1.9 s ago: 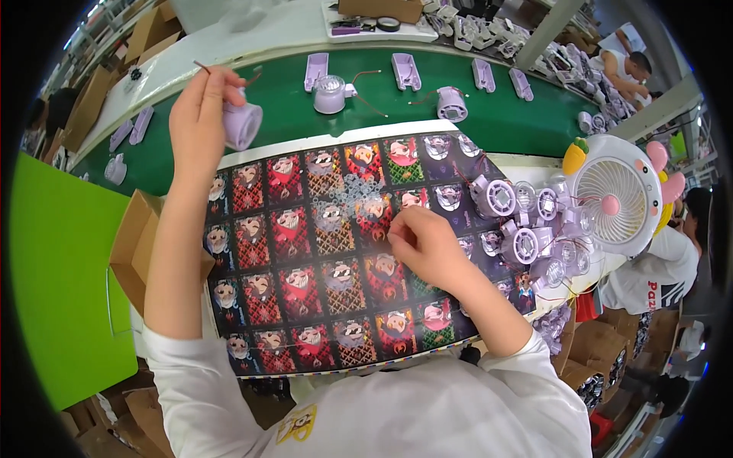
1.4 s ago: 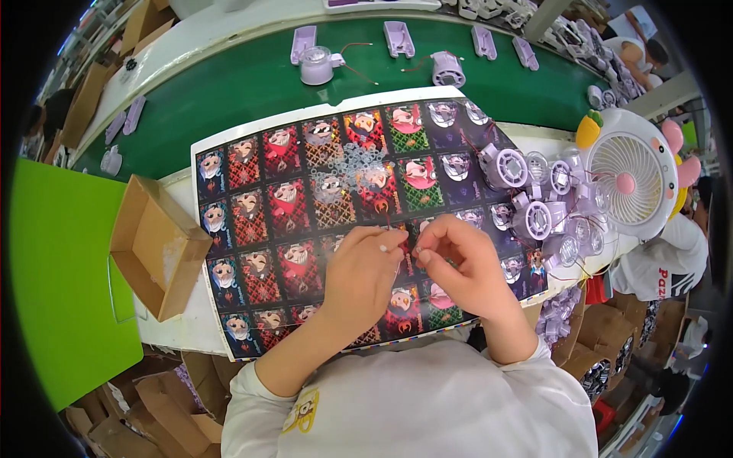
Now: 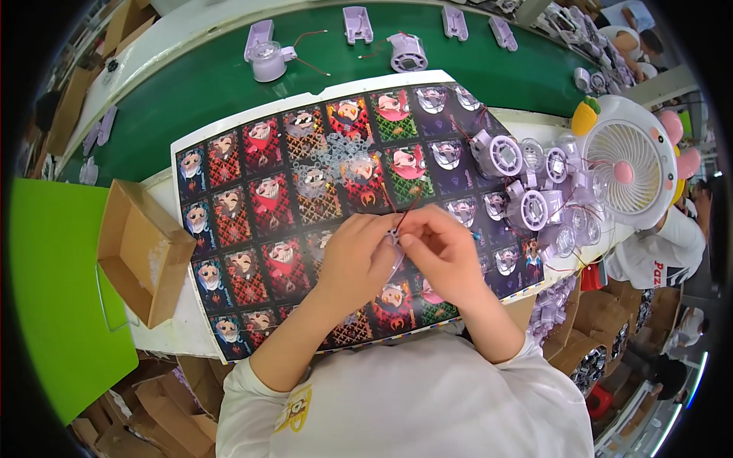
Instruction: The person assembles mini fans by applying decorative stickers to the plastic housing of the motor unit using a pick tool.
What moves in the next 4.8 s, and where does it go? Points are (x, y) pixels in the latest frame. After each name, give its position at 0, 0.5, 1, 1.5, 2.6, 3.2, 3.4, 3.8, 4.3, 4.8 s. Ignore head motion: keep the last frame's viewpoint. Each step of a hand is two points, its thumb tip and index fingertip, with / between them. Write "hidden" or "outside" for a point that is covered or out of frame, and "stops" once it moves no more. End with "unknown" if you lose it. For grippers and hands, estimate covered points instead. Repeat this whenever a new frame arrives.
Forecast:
lilac fan motor housing with wires: (392, 254) (391, 256) (391, 252) (395, 253) (365, 252) hidden hidden hidden (386, 255) (387, 259)
metal pick tool with blue handle: hidden (443, 205) (403, 243) (402, 236) hidden (425, 220) (425, 220) (425, 220) hidden hidden
left hand: (388, 243)/(396, 218) (383, 245)/(397, 220) (388, 242)/(397, 213) (384, 238)/(393, 213) (364, 280)/(375, 273) (385, 275)/(398, 262) (398, 280)/(405, 255) (395, 272)/(400, 252) (380, 254)/(396, 226) (381, 254)/(396, 222)
right hand: (405, 235)/(400, 226) (446, 216)/(445, 204) (408, 251)/(411, 244) (414, 243)/(408, 231) (406, 169)/(399, 160) (423, 267)/(425, 264) (416, 280)/(415, 269) (424, 264)/(427, 253) (400, 252)/(391, 243) (397, 254)/(390, 248)

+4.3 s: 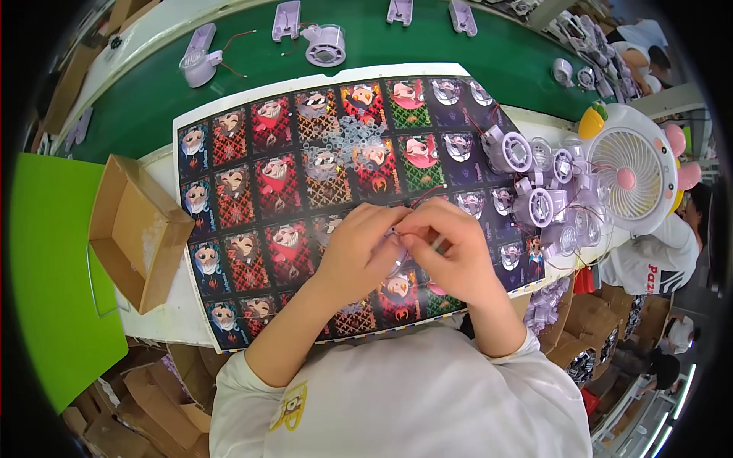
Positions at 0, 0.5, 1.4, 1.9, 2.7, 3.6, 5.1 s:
lilac fan motor housing with wires: (393, 244) (394, 248) (399, 236) (403, 240) (351, 27) (229, 68) (229, 68)
lilac fan motor housing with wires: (325, 46) (325, 46) (325, 46) (325, 46) (325, 46) hidden (381, 245)
metal pick tool with blue handle: hidden hidden (405, 239) (412, 209) (453, 179) hidden (457, 198)
left hand: (389, 241)/(407, 214) (390, 242)/(408, 210) (387, 233)/(406, 205) (389, 231)/(400, 204) (372, 41)/(372, 36) (226, 27)/(254, 21) (417, 281)/(432, 267)
right hand: (410, 241)/(403, 231) (408, 242)/(402, 235) (405, 249)/(409, 239) (425, 244)/(420, 231) (451, 204)/(460, 175) (387, 173)/(393, 167) (453, 282)/(449, 272)

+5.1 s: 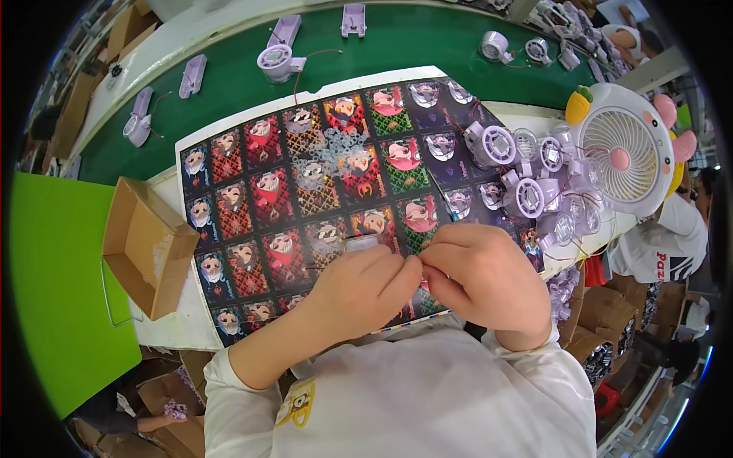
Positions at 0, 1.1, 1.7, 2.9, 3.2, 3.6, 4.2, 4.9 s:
lilac fan motor housing with wires: (364, 245) (366, 253) (378, 259) (386, 258) (385, 260) (368, 264) (346, 256) (359, 253)
metal pick tool with blue handle: (443, 196) (443, 196) (443, 196) (392, 236) (388, 211) (383, 179) (375, 136) (375, 136)
left hand: (404, 279)/(414, 264) (375, 280)/(379, 248) (374, 254)/(383, 218) (377, 247)/(386, 216) (374, 244)/(383, 217) (352, 274)/(358, 240) (368, 296)/(375, 277) (385, 262)/(388, 244)
right hand: (437, 277)/(431, 267) (389, 268)/(387, 244) (387, 255)/(379, 243) (399, 252)/(395, 238) (412, 246)/(399, 230) (437, 211)/(430, 201) (326, 206)/(322, 199) (405, 255)/(400, 244)

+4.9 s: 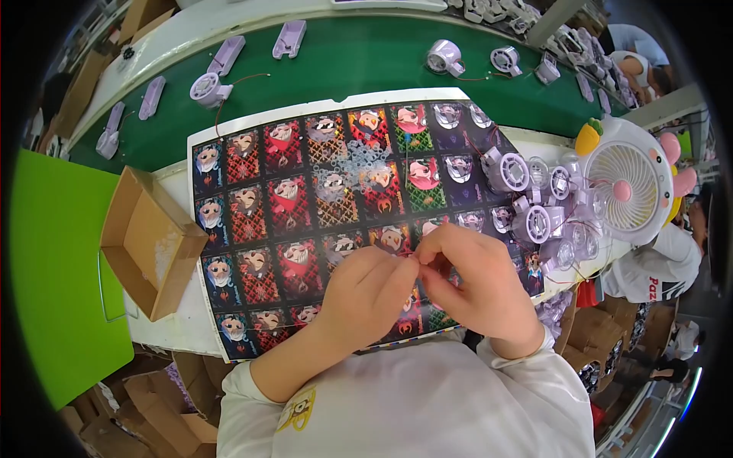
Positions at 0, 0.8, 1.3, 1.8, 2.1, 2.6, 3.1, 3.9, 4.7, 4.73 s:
lilac fan motor housing with wires: (383, 268) (392, 265) (394, 266) (390, 265) (392, 266) (389, 267) (387, 267) (393, 269) (305, 244) (295, 212)
metal pick tool with blue handle: (408, 149) (408, 149) (408, 149) (408, 149) (408, 149) (421, 229) (396, 260) hidden (448, 195) (449, 193)
left hand: (405, 278)/(412, 262) (390, 268)/(397, 246) (388, 266)/(400, 242) (383, 260)/(399, 234) (380, 257)/(398, 232) (373, 255)/(394, 231) (373, 255)/(391, 230) (379, 252)/(386, 231) (303, 217)/(313, 196) (290, 191)/(298, 174)
right hand: (428, 273)/(427, 263) (404, 262)/(393, 254) (412, 234)/(398, 227) (439, 193)/(427, 182) (452, 183)/(441, 174) (427, 234)/(435, 229) (405, 271)/(402, 261) (422, 252)/(414, 244) (464, 204)/(458, 196) (466, 204)/(461, 196)

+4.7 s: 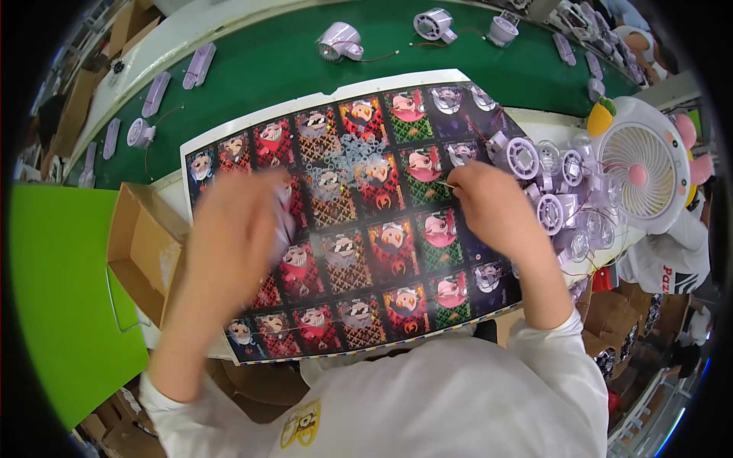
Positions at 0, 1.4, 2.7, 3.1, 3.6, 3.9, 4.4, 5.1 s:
lilac fan motor housing with wires: (278, 223) (132, 146) stops
lilac fan motor housing with wires: (338, 42) (343, 274) hidden (402, 254) (410, 255) (403, 253) (407, 255) (411, 268)
metal pick tool with blue handle: (446, 184) hidden (454, 192) (454, 192) (447, 188) (427, 205) (404, 260) (420, 241)
left hand: (268, 206)/(275, 185) (327, 263)/(338, 251) (405, 269)/(416, 245) (400, 264)/(408, 239) (394, 257)/(412, 234) (391, 256)/(404, 228) (395, 253)/(401, 224) (400, 262)/(408, 243)
right hand: (465, 194)/(459, 186) (380, 171)/(384, 160) (449, 263)/(451, 258) (420, 251)/(411, 244) (456, 191)/(456, 179) (442, 217)/(448, 214) (420, 264)/(414, 254) (440, 253)/(442, 245)

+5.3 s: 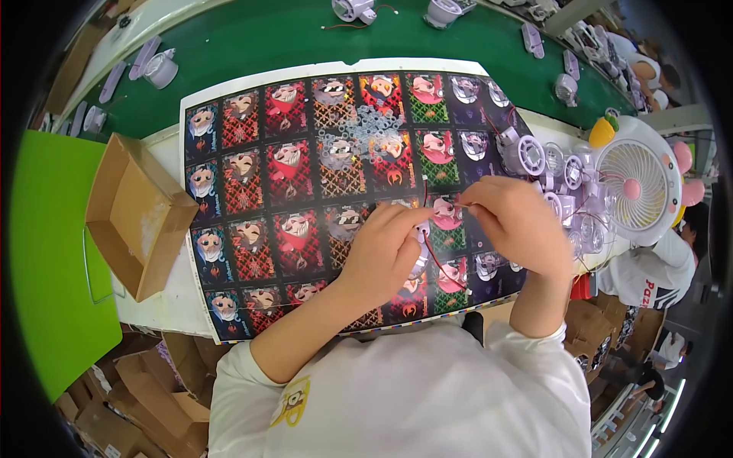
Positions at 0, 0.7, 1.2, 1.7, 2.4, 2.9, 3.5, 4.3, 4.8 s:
lilac fan motor housing with wires: (420, 244) (365, 258) (381, 266) (417, 287) (406, 242) (408, 244) (409, 245) (412, 241) (402, 226)
metal pick tool with blue handle: (458, 205) (463, 195) (463, 195) (463, 195) (463, 195) (463, 195) (420, 235) (429, 227) hidden
left hand: (407, 234)/(428, 214) (360, 275)/(362, 260) (406, 256)/(408, 248) (416, 268)/(424, 254) (400, 233)/(415, 200) (399, 238)/(418, 206) (396, 233)/(416, 203) (396, 225)/(412, 201) (387, 202)/(404, 186)
right hand: (478, 211)/(469, 204) (352, 168)/(355, 162) (429, 243)/(429, 238) (435, 257)/(434, 249) (426, 231)/(413, 218) (461, 231)/(435, 218) (421, 244)/(428, 238) (428, 233)/(424, 221) (485, 195)/(472, 186)

